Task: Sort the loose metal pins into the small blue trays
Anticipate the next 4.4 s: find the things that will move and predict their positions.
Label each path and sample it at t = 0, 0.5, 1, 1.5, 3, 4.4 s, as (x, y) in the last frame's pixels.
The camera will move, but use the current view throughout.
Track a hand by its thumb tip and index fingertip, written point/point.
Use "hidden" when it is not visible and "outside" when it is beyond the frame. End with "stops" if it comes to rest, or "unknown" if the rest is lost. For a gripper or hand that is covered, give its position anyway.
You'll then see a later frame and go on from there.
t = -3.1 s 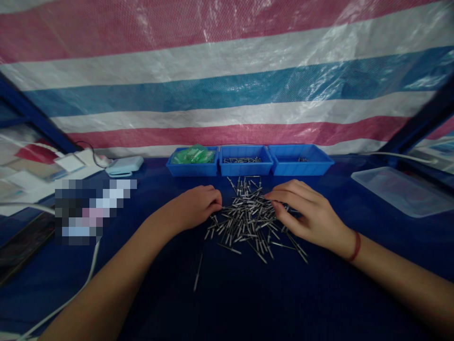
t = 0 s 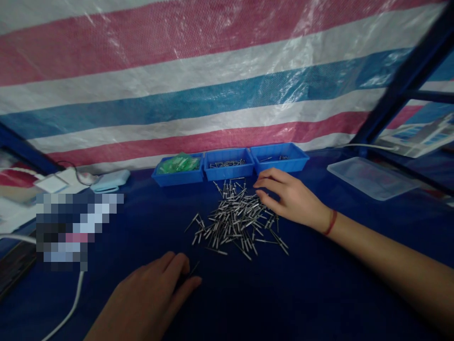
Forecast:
metal pin: (192, 272) (244, 199) (249, 198) (249, 198) (280, 154) hidden
left hand: (196, 278)/(190, 286) (240, 200)/(240, 210) (246, 204)/(248, 209) (250, 207)/(253, 207) (234, 193)/(230, 183) (231, 199)/(233, 201)
right hand: (260, 193)/(254, 189) (254, 202)/(247, 201) (251, 201)/(247, 201) (252, 202)/(248, 202) (282, 151)/(279, 155) (259, 190)/(254, 187)

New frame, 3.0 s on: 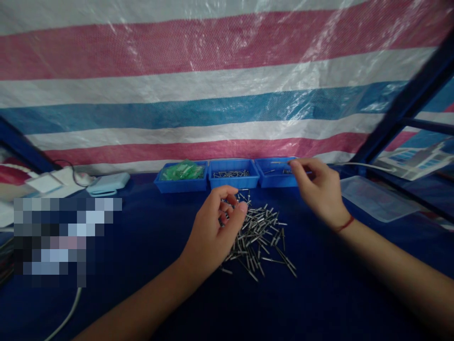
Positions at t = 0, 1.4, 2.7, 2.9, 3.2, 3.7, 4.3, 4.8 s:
metal pin: hidden hidden (261, 215) (259, 215) (253, 213) (276, 169) hidden hidden
left hand: (243, 207)/(240, 196) (238, 212)/(239, 214) (260, 225)/(261, 222) (260, 224)/(261, 223) (254, 218)/(254, 215) (248, 211)/(246, 203) (225, 209)/(230, 207) (235, 212)/(237, 208)
right hand: (291, 166)/(286, 170) (266, 204)/(261, 200) (264, 221)/(262, 220) (265, 221)/(263, 219) (264, 217)/(260, 215) (282, 179)/(280, 184) (278, 191)/(273, 187) (271, 203)/(264, 199)

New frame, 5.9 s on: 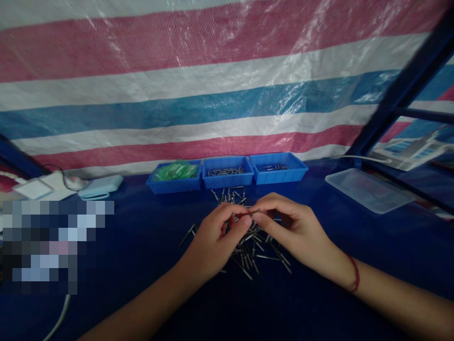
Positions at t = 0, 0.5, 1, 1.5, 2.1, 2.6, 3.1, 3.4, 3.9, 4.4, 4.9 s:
metal pin: (249, 214) (244, 212) (262, 176) (276, 169) hidden hidden hidden hidden hidden hidden hidden
metal pin: hidden hidden hidden hidden hidden (239, 213) (246, 217) (247, 216) (247, 211) (253, 213) (279, 160)
left hand: (249, 219)/(251, 219) (245, 216)/(245, 213) (234, 209)/(229, 193) (219, 199)/(224, 192) (220, 208)/(219, 210) (234, 215)/(236, 216) (243, 215)/(244, 216) (242, 214)/(243, 215) (239, 214)/(242, 212) (239, 214)/(244, 215) (244, 219)/(245, 209)
right hand: (254, 216)/(249, 213) (256, 213)/(252, 213) (271, 186)/(266, 193) (282, 171)/(279, 177) (264, 191)/(260, 194) (251, 219)/(242, 216) (249, 226)/(243, 229) (250, 223)/(246, 231) (252, 218)/(246, 220) (257, 218)/(251, 214) (282, 166)/(281, 164)

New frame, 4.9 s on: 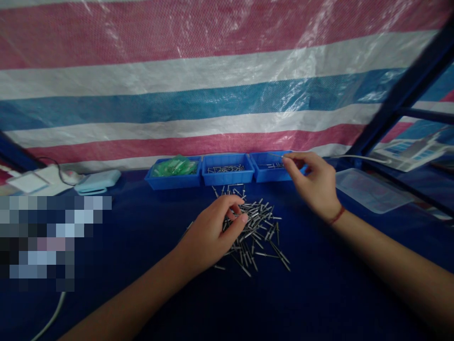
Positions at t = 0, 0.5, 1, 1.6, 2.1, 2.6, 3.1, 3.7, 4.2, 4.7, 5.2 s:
metal pin: hidden hidden (196, 228) (214, 210) (247, 210) (250, 213) (251, 212) (243, 214) (244, 214) (259, 178) (277, 167)
left hand: (244, 217)/(244, 206) (207, 205)/(212, 206) (193, 226)/(194, 220) (213, 210)/(216, 213) (245, 214)/(246, 213) (251, 219)/(254, 217) (253, 219)/(257, 221) (248, 218)/(246, 216) (244, 215)/(243, 212) (242, 215)/(238, 197) (244, 233)/(245, 230)
right hand: (282, 163)/(282, 161) (271, 185)/(266, 182) (263, 198)/(257, 196) (260, 201)/(254, 202) (252, 213)/(250, 213) (252, 217)/(251, 220) (254, 215)/(253, 217) (253, 215)/(249, 213) (249, 220)/(243, 221) (269, 187)/(265, 193) (283, 171)/(281, 175)

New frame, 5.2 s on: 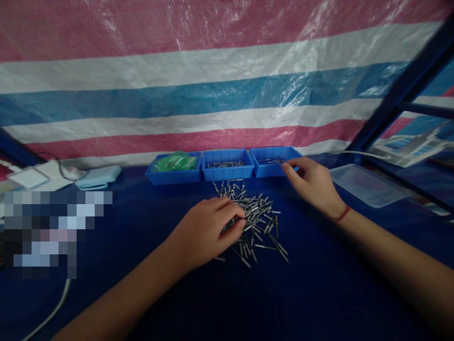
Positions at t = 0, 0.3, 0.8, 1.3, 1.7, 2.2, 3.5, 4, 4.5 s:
metal pin: hidden hidden hidden (250, 215) (246, 205) (250, 206) (242, 206) (266, 156) hidden
left hand: (243, 226)/(245, 223) (256, 280)/(257, 245) (253, 244)/(250, 244) (247, 219)/(253, 215) (238, 209)/(244, 207) (249, 215)/(253, 209) (244, 210)/(245, 205) (236, 203)/(234, 189) (215, 197)/(221, 196)
right hand: (283, 166)/(280, 170) (268, 183)/(263, 185) (257, 196)/(251, 193) (248, 228)/(241, 222) (253, 209)/(250, 208) (255, 209)/(252, 207) (249, 212)/(244, 211) (272, 168)/(268, 171) (264, 188)/(260, 186)

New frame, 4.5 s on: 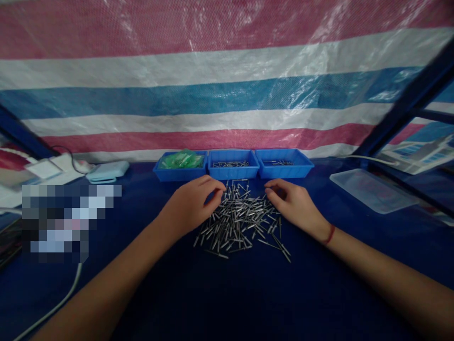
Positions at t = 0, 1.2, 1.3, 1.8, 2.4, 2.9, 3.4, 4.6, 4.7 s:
metal pin: hidden (237, 188) (247, 199) (259, 209) (255, 207) (254, 207) (249, 206) hidden hidden
left hand: (221, 195)/(227, 195) (229, 186)/(232, 188) (236, 191)/(238, 194) (259, 218)/(258, 213) (258, 216)/(258, 217) (256, 215)/(255, 213) (252, 210)/(250, 208) (245, 222)/(245, 214) (244, 226)/(242, 217)
right hand: (269, 189)/(264, 187) (255, 211)/(248, 201) (253, 214)/(246, 203) (262, 208)/(260, 211) (258, 209)/(256, 212) (258, 210)/(255, 210) (259, 209)/(255, 206) (293, 162)/(296, 156) (290, 166)/(291, 160)

